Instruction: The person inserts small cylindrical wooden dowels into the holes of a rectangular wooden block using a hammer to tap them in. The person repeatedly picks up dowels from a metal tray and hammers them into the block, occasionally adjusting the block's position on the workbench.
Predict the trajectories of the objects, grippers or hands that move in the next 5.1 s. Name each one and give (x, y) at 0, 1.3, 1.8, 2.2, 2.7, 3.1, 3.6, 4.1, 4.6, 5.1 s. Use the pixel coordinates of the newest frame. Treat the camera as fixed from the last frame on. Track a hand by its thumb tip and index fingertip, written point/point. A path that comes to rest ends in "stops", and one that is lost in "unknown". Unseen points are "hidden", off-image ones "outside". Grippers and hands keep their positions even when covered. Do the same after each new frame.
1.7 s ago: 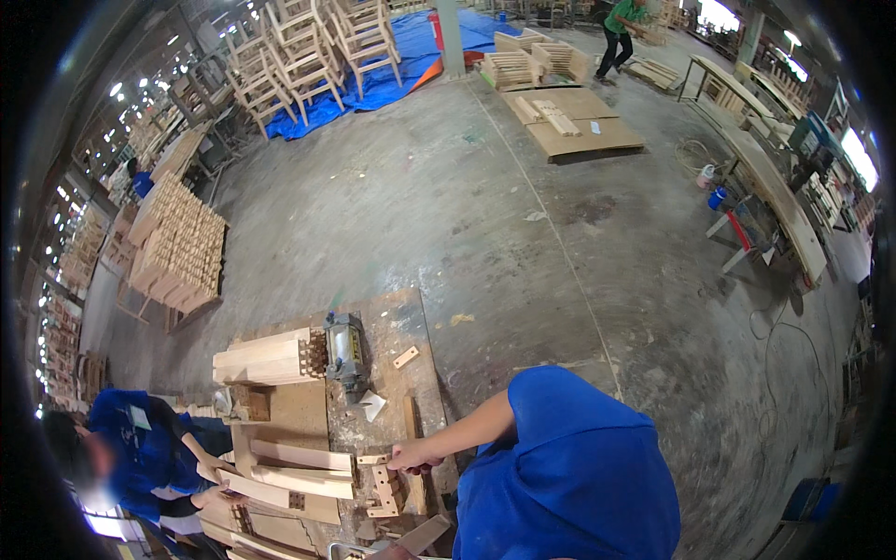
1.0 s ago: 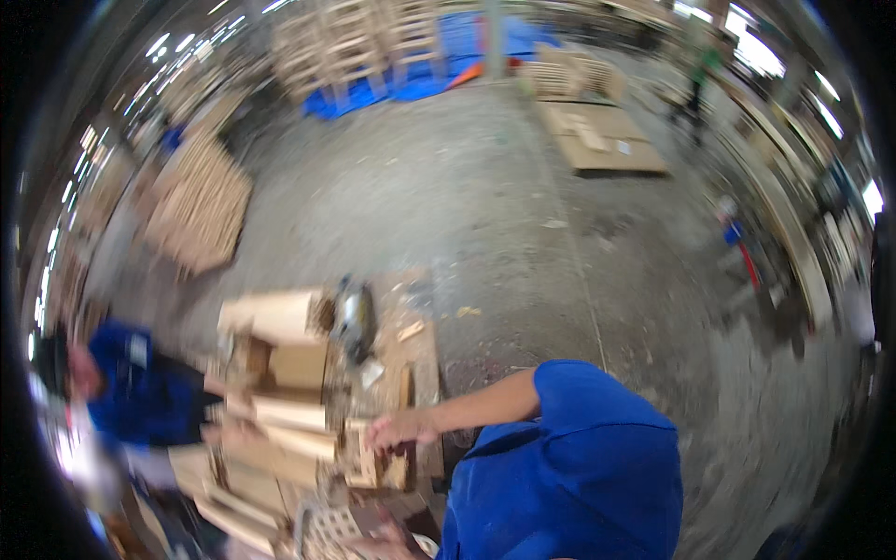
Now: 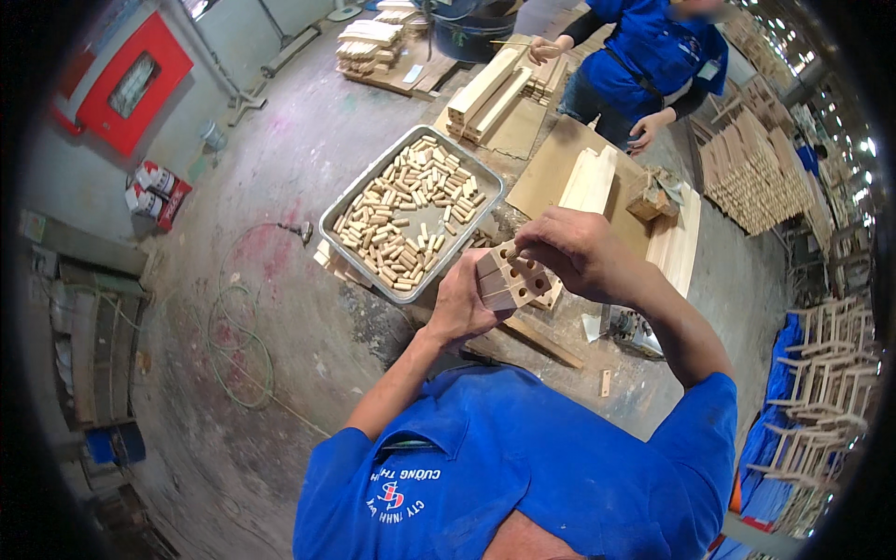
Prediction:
bundle of drilled wooden rails: (510, 277) (511, 271) (502, 270) (504, 273) (497, 261) (485, 255) (490, 257) (485, 253) (483, 251) (474, 254)
left hand: (516, 302)/(491, 251) (517, 293)/(488, 243) (508, 296)/(477, 248) (510, 295)/(478, 247) (509, 288)/(469, 241) (502, 283)/(459, 239) (501, 285)/(461, 240) (501, 282)/(461, 236) (500, 278)/(453, 234) (499, 279)/(452, 237)
right hand: (528, 255)/(523, 241) (560, 194)/(529, 188) (515, 234)/(511, 221) (510, 245)/(507, 230) (557, 203)/(541, 190) (532, 223)/(529, 217) (507, 235)/(508, 221) (494, 235)/(508, 221) (569, 222)/(563, 215) (499, 253)/(483, 239)

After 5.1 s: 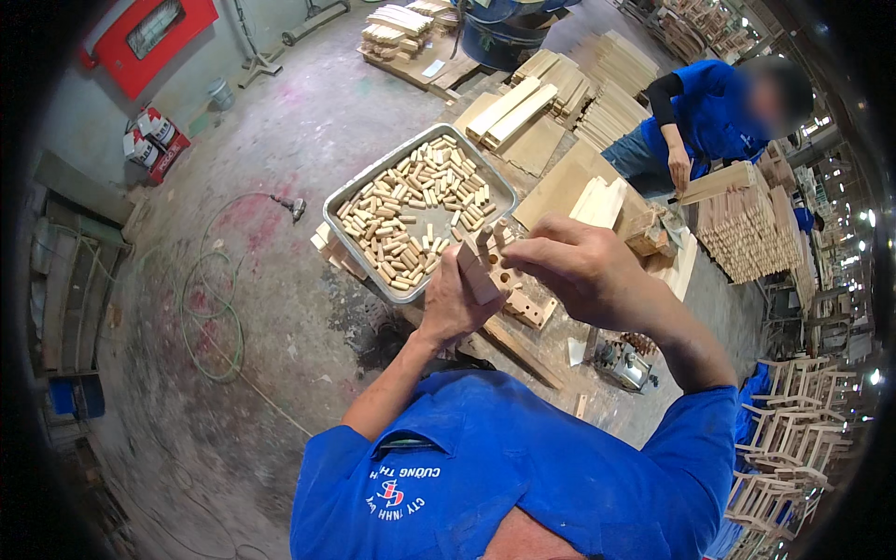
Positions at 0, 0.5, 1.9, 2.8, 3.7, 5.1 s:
bundle of drilled wooden rails: (484, 266) (486, 268) (494, 275) (498, 288) (453, 314) (487, 288)
left hand: (505, 294)/(465, 245) (510, 292)/(468, 247) (503, 304)/(463, 252) (499, 314)/(482, 256) (478, 336)/(462, 275) (493, 316)/(469, 259)
right hand: (528, 275)/(516, 259) (519, 263)/(512, 252) (508, 238)/(494, 228) (532, 258)/(525, 244) (561, 302)/(557, 288) (515, 245)/(503, 235)

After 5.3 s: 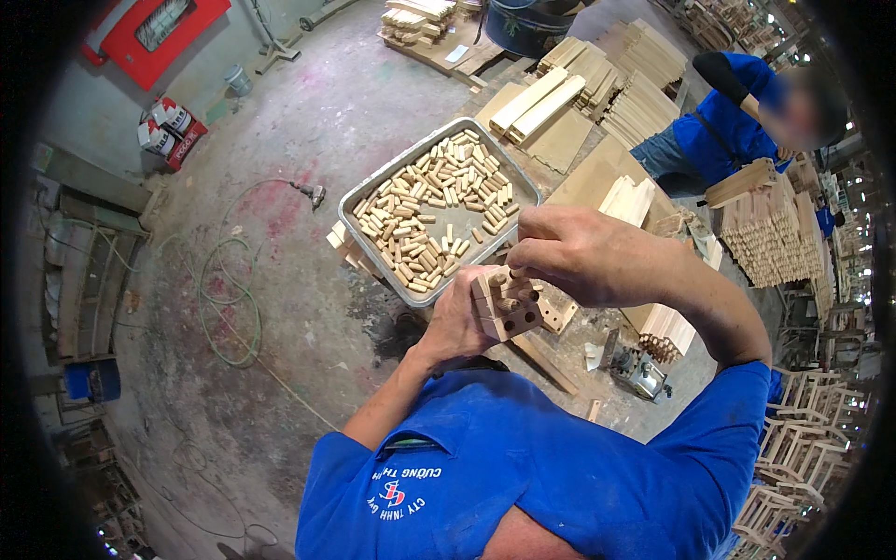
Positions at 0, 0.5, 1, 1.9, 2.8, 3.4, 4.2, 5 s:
bundle of drilled wooden rails: (507, 304) (508, 307) (507, 311) (506, 309) (510, 279) (511, 277) (518, 273) (508, 274)
handful of wooden dowels: hidden hidden hidden (484, 210) (584, 226) (570, 249) (545, 287) (621, 303)
left hand: (512, 328)/(490, 271) (517, 325)/(495, 270) (513, 333)/(487, 270) (509, 327)/(490, 267) (521, 311)/(485, 258) (521, 305)/(485, 259) (531, 303)/(489, 259) (523, 305)/(483, 259)
right hand: (541, 275)/(531, 263) (536, 281)/(530, 268) (539, 217)/(516, 194) (472, 211)/(474, 206) (597, 218)/(568, 199) (589, 279)/(589, 274) (550, 306)/(556, 292) (608, 262)/(572, 268)

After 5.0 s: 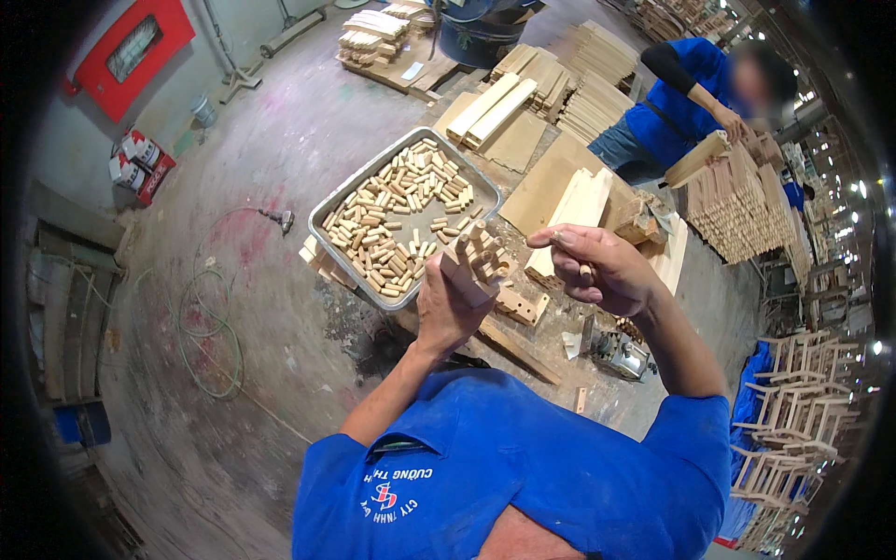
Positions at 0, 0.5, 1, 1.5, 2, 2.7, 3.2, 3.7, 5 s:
bundle of drilled wooden rails: (475, 266) (465, 271) (465, 271) (464, 271) (467, 274) (448, 275) (458, 266) (461, 269) (485, 277)
wooden striking stick: (518, 353) (518, 353) (518, 353) (518, 353) (518, 353) (518, 353) (501, 338) (745, 291) (525, 272)
handful of wooden dowels: (584, 270) (534, 262) (509, 266) (509, 262) (503, 270) hidden hidden hidden hidden
left hand: (492, 295)/(448, 254) (489, 296)/(443, 258) (490, 297)/(442, 255) (490, 297)/(442, 259) (492, 298)/(447, 260) (480, 299)/(432, 264) (482, 298)/(448, 256) (481, 300)/(447, 256) (490, 305)/(463, 254)
right hand: (565, 233)/(531, 245) (538, 260)/(536, 255) (522, 270)/(522, 254) (513, 273)/(507, 253) (509, 277)/(510, 259) (483, 216)/(485, 214) (514, 367)/(523, 353) (666, 392)/(683, 366) (551, 399)/(576, 375)

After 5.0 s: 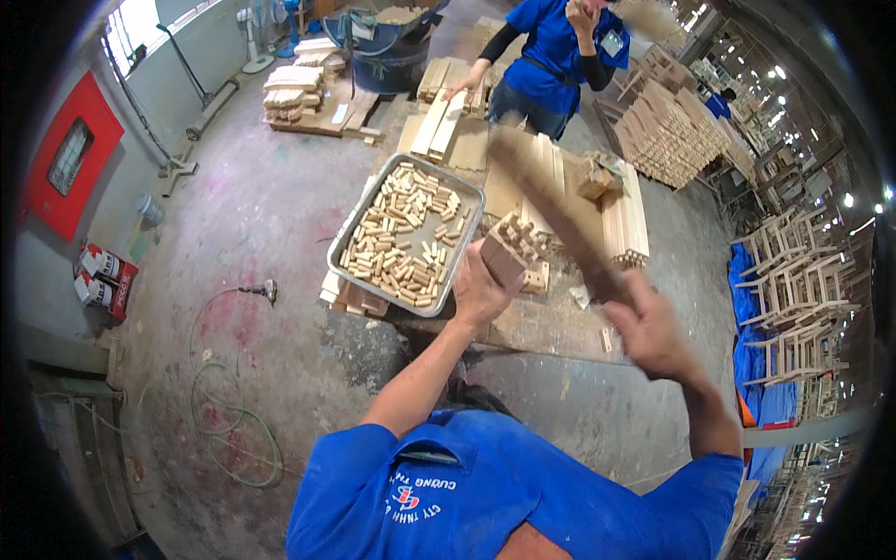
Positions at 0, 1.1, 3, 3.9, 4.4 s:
bundle of drilled wooden rails: (510, 251) (512, 254) (463, 269) (651, 291) (693, 260)
wooden striking stick: (563, 217) (769, 208) (560, 324) stops
left hand: (521, 272)/(487, 238) (522, 279)/(489, 243) (483, 285)/(457, 246) (638, 293)/(657, 258) (677, 288)/(700, 277)
right hand: (612, 301)/(620, 279) (755, 261)/(729, 228) (567, 367)/(577, 367) (637, 256)/(616, 280) (687, 266)/(672, 263)

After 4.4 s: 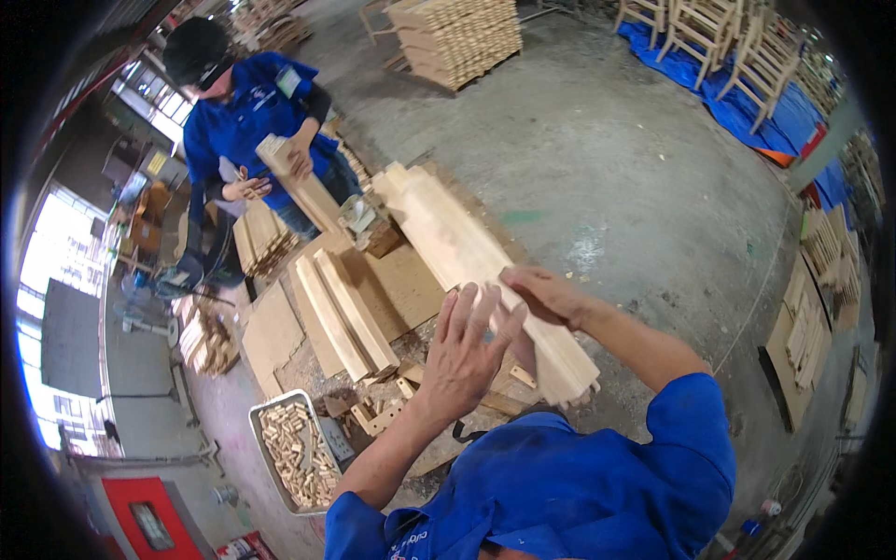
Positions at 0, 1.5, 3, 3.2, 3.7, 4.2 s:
bundle of drilled wooden rails: (490, 280) (435, 233) (435, 222) stops
left hand: (496, 349)/(512, 306) (412, 244)/(416, 255) (338, 373)/(372, 373) (338, 374)/(372, 374) (337, 372)/(367, 381) (345, 354)/(351, 350)
right hand: (502, 274)/(489, 280) (455, 210)/(452, 236) (525, 255)/(531, 245) (530, 261)/(536, 250) (528, 268)/(534, 254) (525, 277)/(531, 260)

